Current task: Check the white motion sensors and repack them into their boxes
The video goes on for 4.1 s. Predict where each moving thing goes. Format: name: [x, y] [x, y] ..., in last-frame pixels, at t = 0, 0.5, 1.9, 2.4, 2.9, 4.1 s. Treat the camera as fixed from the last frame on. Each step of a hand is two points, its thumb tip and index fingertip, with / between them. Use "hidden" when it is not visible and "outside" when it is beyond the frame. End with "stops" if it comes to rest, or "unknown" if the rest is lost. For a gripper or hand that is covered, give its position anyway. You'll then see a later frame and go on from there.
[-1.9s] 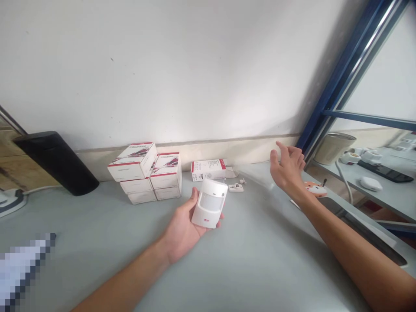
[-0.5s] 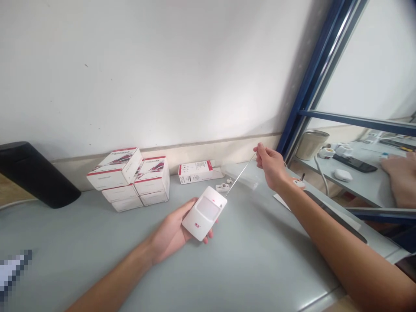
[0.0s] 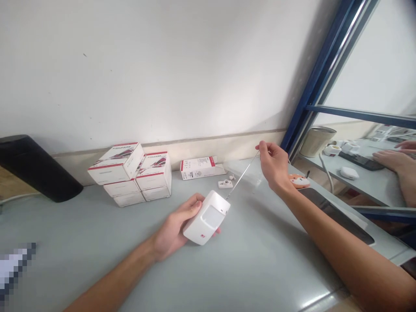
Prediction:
white motion sensor with antenna: [207, 218] [205, 216] [198, 206] [208, 211] [207, 214] [205, 219]
left hand: [205, 200]/[210, 210] [202, 197]/[207, 211] [196, 191]/[209, 192] [204, 193]/[215, 203] [204, 194]/[216, 205] [207, 197]/[216, 213]
right hand: [261, 140]/[255, 150] [250, 147]/[246, 157] [213, 185]/[211, 196] [258, 141]/[256, 150] [268, 138]/[268, 149] [282, 146]/[284, 145]

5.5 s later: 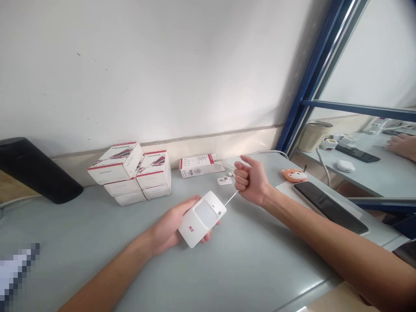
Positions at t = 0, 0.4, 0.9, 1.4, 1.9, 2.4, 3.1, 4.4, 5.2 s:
white motion sensor with antenna: [202, 219] [201, 219] [203, 223] [207, 218] [204, 218] [203, 220] [202, 215] [198, 208] [197, 207]
clear plastic bag: [230, 165] [230, 165] [230, 165] [230, 165] [230, 165] [230, 165] [230, 165] [244, 164] [230, 183]
left hand: [203, 196]/[213, 211] [203, 198]/[212, 210] [204, 200]/[209, 214] [205, 197]/[212, 211] [203, 197]/[212, 209] [203, 197]/[210, 211] [202, 194]/[212, 205] [193, 196]/[204, 193] [191, 196]/[201, 192]
right hand: [239, 158]/[243, 168] [239, 159]/[245, 169] [225, 174]/[233, 189] [232, 172]/[239, 184] [235, 168]/[244, 180] [229, 176]/[238, 189] [232, 171]/[243, 183] [247, 161]/[244, 155] [232, 173]/[228, 173]

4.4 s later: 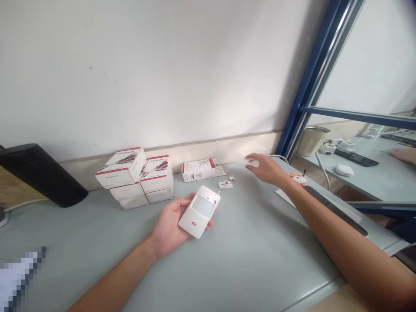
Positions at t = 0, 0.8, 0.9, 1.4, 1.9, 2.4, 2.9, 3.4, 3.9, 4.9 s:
white motion sensor with antenna: [200, 211] [199, 210] [200, 212] [200, 211] [201, 213] [202, 212] [202, 213] [196, 206] [205, 195] [205, 199]
clear plastic bag: [244, 168] [231, 187] [232, 188] [229, 188] [230, 188] [219, 190] [221, 190] [205, 176] [202, 168] [201, 183]
left hand: [195, 200]/[205, 197] [193, 200]/[203, 196] [195, 200]/[204, 198] [193, 204]/[204, 196] [194, 202]/[206, 197] [201, 200]/[205, 189] [201, 200]/[211, 190] [193, 195]/[195, 188] stops
right hand: [247, 166]/[244, 159] [233, 177]/[229, 177] [231, 177]/[229, 178] [231, 178]/[229, 178] [232, 178]/[229, 178] [230, 180]/[226, 183] [225, 178]/[224, 181] [225, 166]/[230, 175] [208, 193]/[210, 194] [213, 207]/[209, 192]

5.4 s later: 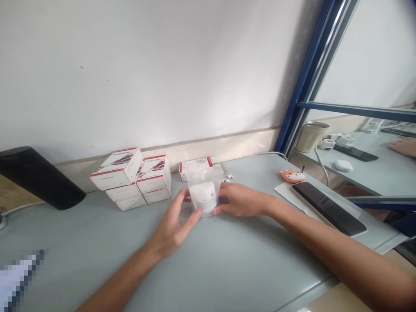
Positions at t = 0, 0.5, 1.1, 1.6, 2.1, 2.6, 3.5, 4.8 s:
white motion sensor with antenna: [203, 197] [205, 197] [199, 197] [189, 189] [201, 186] [203, 196] [199, 199] [196, 198]
clear plastic bag: [203, 188] [202, 192] [197, 194] [190, 190] [201, 186] [205, 195] [199, 199] [196, 198]
left hand: [201, 208]/[201, 194] [208, 213]/[203, 194] [202, 200]/[200, 193] [183, 184]/[189, 179] [196, 196]/[188, 180] [207, 208]/[200, 189] [189, 190]/[197, 189] [185, 187]/[200, 192]
right hand: [212, 216]/[208, 209] [211, 222]/[207, 205] [210, 217]/[209, 207] [207, 195]/[207, 182] [218, 178]/[215, 173] [219, 179]/[222, 179] [215, 178]/[222, 185] [211, 194]/[215, 195]

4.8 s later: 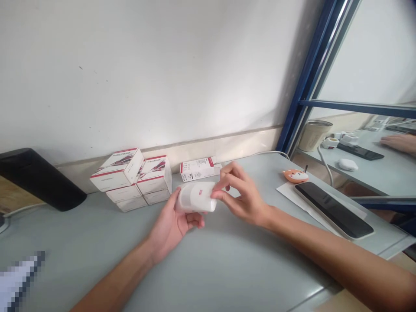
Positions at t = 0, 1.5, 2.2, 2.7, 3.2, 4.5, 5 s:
white motion sensor with antenna: [196, 198] [195, 192] [209, 170] [212, 183] [247, 151] hidden [183, 180]
clear plastic bag: [196, 198] [195, 192] [211, 171] [212, 183] [247, 151] hidden [183, 180]
white and red detector box: [198, 169] [198, 169] [198, 169] [198, 169] [198, 168] [194, 185] [181, 187]
left hand: [185, 187]/[201, 193] [204, 200]/[189, 189] [206, 165]/[208, 171] [219, 175]/[214, 176] [201, 174]/[200, 165] [205, 192]/[185, 168] [199, 188]/[168, 172]
right hand: [212, 195]/[216, 196] [213, 179]/[224, 191] [224, 169]/[228, 173] [210, 211]/[205, 162] [231, 158]/[255, 133] [212, 197]/[203, 167] [223, 184]/[220, 187]

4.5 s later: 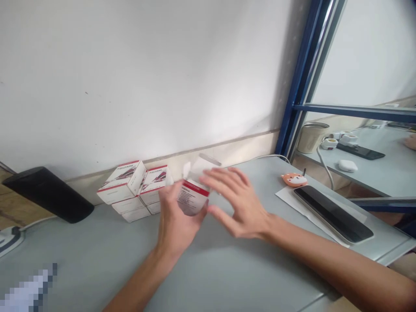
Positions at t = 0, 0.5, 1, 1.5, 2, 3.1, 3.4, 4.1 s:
white and red detector box: [193, 196] [178, 199] [183, 212] [170, 200] [189, 204] [183, 206] [186, 209] [188, 219]
white mounting plate: hidden [222, 195] [180, 199] [172, 193] [190, 195] [188, 201] [184, 204] [189, 203]
small white swivel mount: [230, 184] [230, 184] [230, 184] [230, 184] [216, 165] [208, 192] [206, 198] hidden
left hand: [204, 202]/[183, 180] [198, 198]/[169, 184] [209, 213]/[181, 194] [194, 198]/[162, 190] [205, 205]/[181, 185] [199, 203]/[195, 193] [203, 209]/[203, 200] [201, 208]/[191, 199]
right hand: [210, 208]/[200, 180] [222, 192]/[219, 195] [192, 198]/[188, 207] [223, 169]/[217, 167] [216, 170]/[216, 155] [213, 186]/[204, 187] [217, 189]/[205, 194] [202, 196]/[203, 191]

